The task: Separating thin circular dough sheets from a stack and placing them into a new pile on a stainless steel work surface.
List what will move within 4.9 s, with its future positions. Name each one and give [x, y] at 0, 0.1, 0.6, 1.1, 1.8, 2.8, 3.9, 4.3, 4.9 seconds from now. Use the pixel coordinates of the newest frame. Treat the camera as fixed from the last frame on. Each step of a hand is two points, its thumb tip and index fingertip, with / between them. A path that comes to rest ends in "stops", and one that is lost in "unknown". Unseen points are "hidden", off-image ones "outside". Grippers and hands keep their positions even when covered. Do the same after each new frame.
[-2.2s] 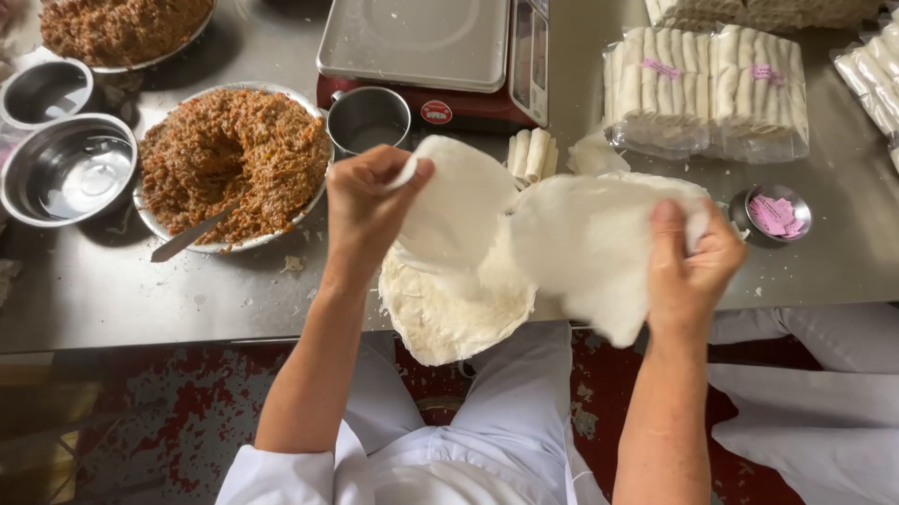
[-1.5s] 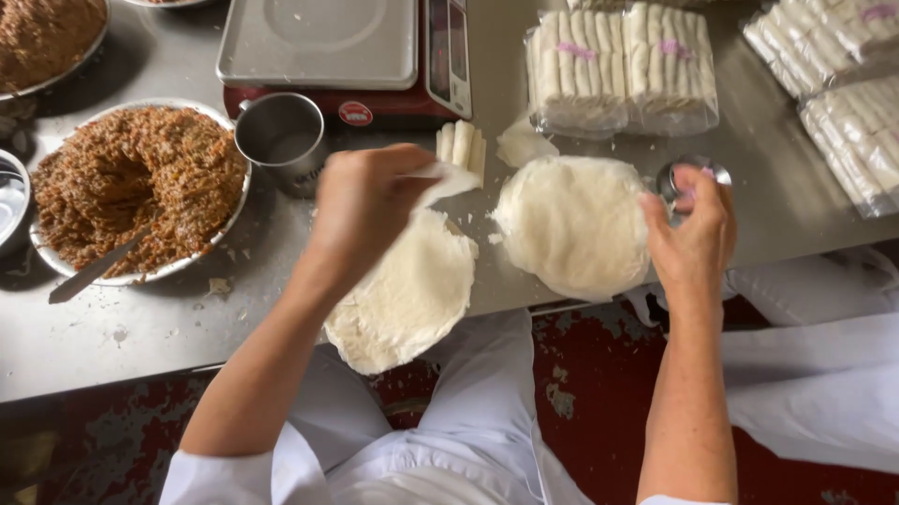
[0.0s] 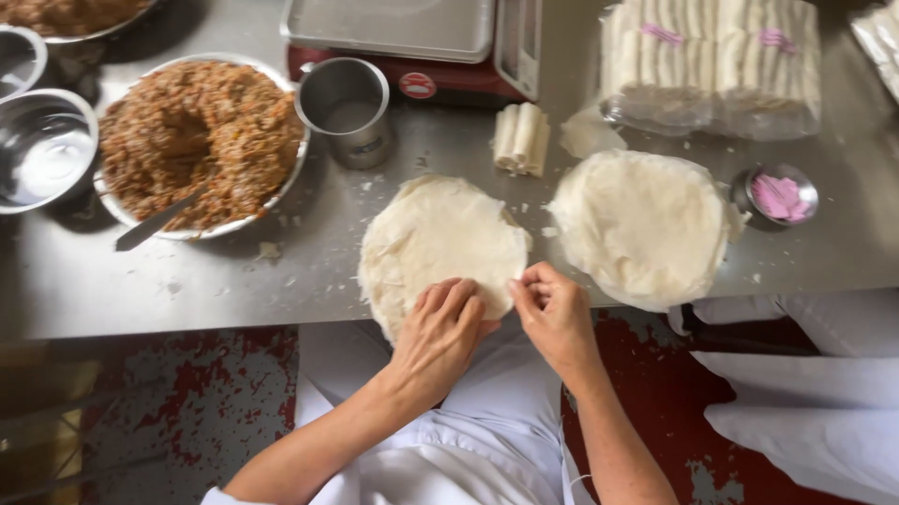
thin round dough sheet: [643, 227] [643, 227] [643, 227] [643, 227] [643, 227] [679, 191] [642, 228] stops
torn dough scrap: [590, 133] [590, 133] [589, 117] [572, 165] [606, 238] [598, 199] hidden hidden hidden
thin round dough sheet: hidden hidden hidden hidden hidden hidden [439, 247] [438, 231] [450, 217]
left hand: [498, 321]/[474, 315] [482, 305]/[470, 307] [471, 297]/[470, 300] [551, 210]/[557, 138] [619, 134]/[624, 104] [553, 219]/[578, 197] [480, 313]/[477, 319] [451, 272]/[450, 285] [484, 287]/[470, 268]
right hand: [511, 284]/[515, 290] [519, 282]/[522, 292] [593, 133]/[594, 135] [582, 158]/[587, 143] [610, 219]/[600, 224] [687, 204]/[684, 191] [513, 265]/[531, 258] [495, 259]/[492, 256] [510, 257]/[501, 253]

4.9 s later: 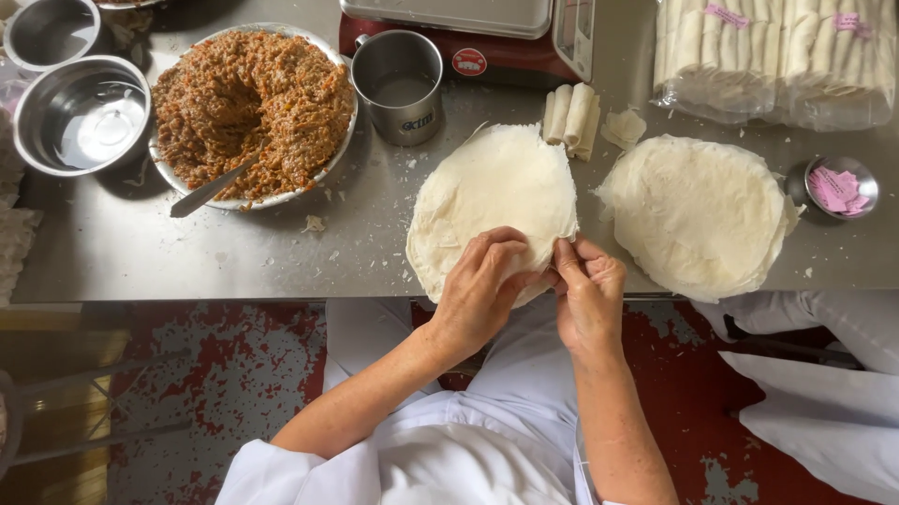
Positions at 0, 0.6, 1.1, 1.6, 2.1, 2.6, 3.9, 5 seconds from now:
thin round dough sheet: [499, 201] [509, 213] [522, 203] [521, 230] [524, 194] [559, 214] [494, 223] [517, 236]
left hand: [536, 271]/[524, 252] [494, 221]/[494, 235] [542, 255]/[531, 237] [452, 171]/[463, 183] [487, 174]/[489, 181] [506, 223]/[526, 247] [543, 234]/[545, 246] [511, 216]/[515, 216]
right hand: [559, 243]/[549, 239] [565, 235]/[561, 244] [524, 241]/[534, 237] [530, 237]/[551, 219] [577, 214]/[585, 205] [673, 191]/[598, 184] [555, 232]/[553, 235] [572, 237]/[564, 241]

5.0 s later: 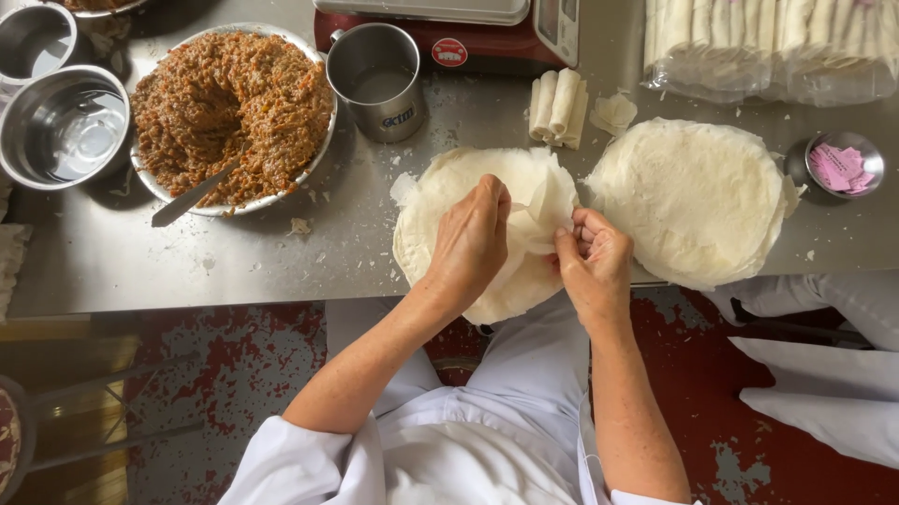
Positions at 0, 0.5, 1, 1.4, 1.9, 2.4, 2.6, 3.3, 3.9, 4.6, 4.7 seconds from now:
thin round dough sheet: [506, 229] [502, 229] [524, 228] [511, 248] [517, 251] [520, 250] [520, 249] [550, 244] [584, 238] [715, 202] [696, 204]
left hand: [497, 210]/[501, 209] [537, 231]/[527, 229] [503, 203]/[497, 201] [539, 210]/[521, 180] [520, 203]/[515, 203] [506, 183]/[493, 191] [504, 178]/[494, 185] [374, 119]/[376, 137] [614, 291]/[633, 276] [532, 295]/[531, 278] [528, 296]/[528, 284]
right hand: [560, 228]/[552, 232] [555, 211]/[553, 228] [565, 222]/[568, 228] [523, 209]/[538, 216] [547, 208]/[543, 217] [564, 198]/[558, 217] [578, 194]/[565, 213] [641, 204]/[624, 219] [635, 218]/[627, 225] [777, 172]/[795, 166] [781, 190]/[820, 170]

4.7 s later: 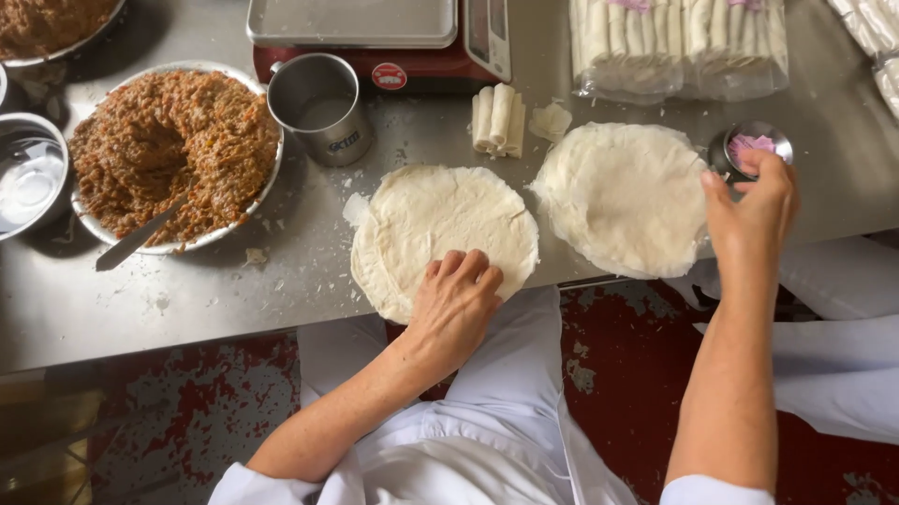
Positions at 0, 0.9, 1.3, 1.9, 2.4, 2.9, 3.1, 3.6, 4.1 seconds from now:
thin round dough sheet: hidden hidden hidden hidden hidden hidden [470, 242] [503, 290] [525, 268]
stack of round dough sheets: [444, 238] [439, 236] [439, 233] [446, 233] [466, 213] [447, 225] [363, 170] [434, 227] [399, 252]
left hand: [491, 298]/[489, 287] [484, 253]/[485, 257] [455, 247]/[459, 240] [418, 257]/[440, 227] [442, 238]/[467, 225] [398, 234]/[428, 210] [290, 194]/[314, 162] [430, 238]/[447, 233] [351, 269]/[402, 222]
right hand: [711, 177]/[741, 156] [511, 249]/[512, 257] [509, 261]/[504, 269] [511, 247]/[504, 242] [500, 252]/[493, 254] [512, 215]/[517, 239] [517, 222]/[525, 239] [578, 207]/[523, 201] [512, 250]/[517, 221]

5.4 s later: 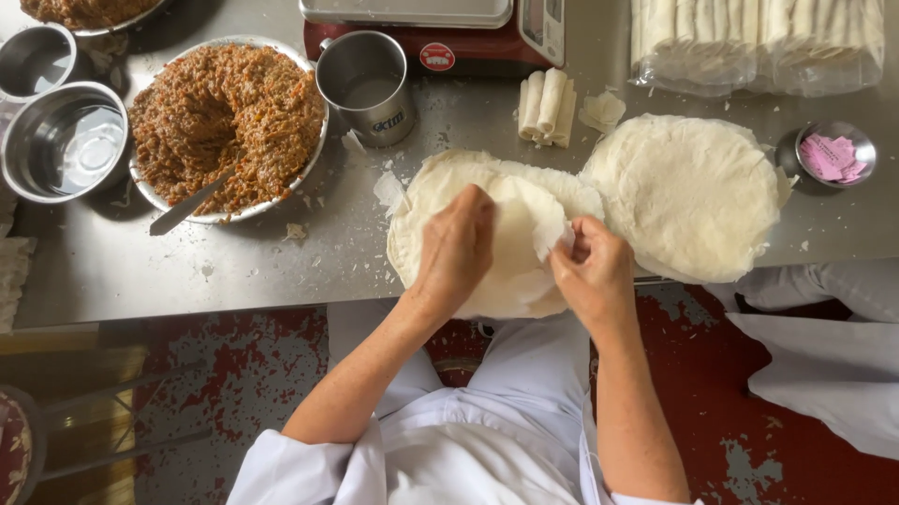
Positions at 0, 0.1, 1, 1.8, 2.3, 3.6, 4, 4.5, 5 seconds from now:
thin round dough sheet: [499, 231] [506, 239] [498, 236] [496, 255] [511, 202] [484, 136] [432, 82] [775, 155] [682, 199]
thin round dough sheet: [531, 260] [531, 268] [530, 266] [529, 276] [541, 258] [663, 179] [798, 230] [838, 289] [883, 357]
left hand: [487, 219]/[488, 221] [494, 223]/[495, 227] [480, 201]/[473, 178] [527, 227]/[505, 184] [529, 185]/[501, 163] [448, 92]/[428, 106] [415, 43]/[412, 62] [782, 46]/[759, 66] [625, 162]/[649, 126]
right hand: [554, 247]/[556, 250] [553, 227]/[559, 226] [556, 225]/[559, 232] [521, 202]/[523, 219] [554, 198]/[555, 217] [752, 176]/[779, 183] [889, 220]/outside unknown

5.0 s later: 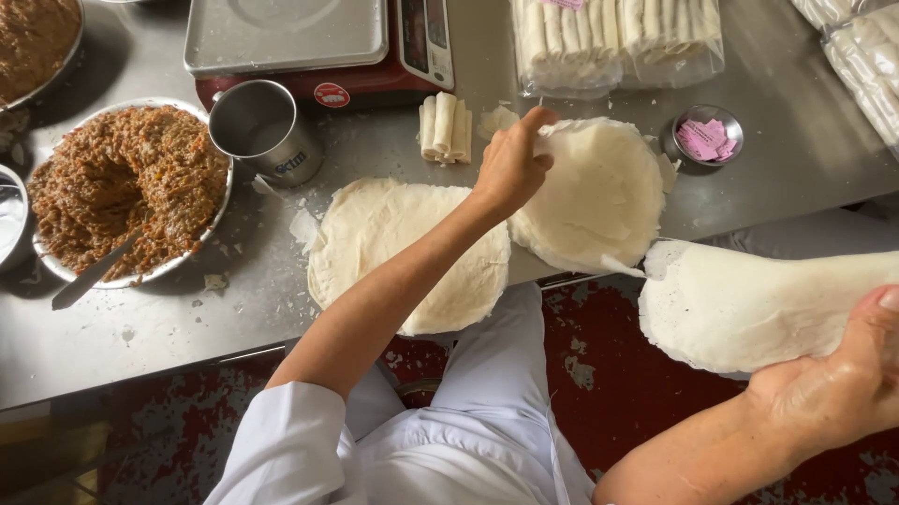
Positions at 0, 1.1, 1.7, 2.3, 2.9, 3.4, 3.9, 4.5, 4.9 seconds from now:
thin round dough sheet: [759, 309] [402, 225] [404, 234] [395, 235] [409, 229] [411, 236] [420, 236] [414, 233] [411, 237]
left hand: [534, 162]/[549, 127] [375, 167]/[364, 153] [437, 255]/[442, 257] [418, 268]/[434, 261] [336, 168]/[367, 155] [458, 262]/[455, 246] [424, 294]/[431, 299] [463, 239]/[460, 235] [461, 244]/[455, 234]
right hand: [881, 281]/outside [487, 218]/[488, 216] [461, 250]/[468, 243] [454, 259]/[455, 257] [462, 254]/[466, 242] [498, 241]/[490, 235] [496, 241]/[492, 232] [482, 237]/[475, 240] [474, 222]/[470, 237]

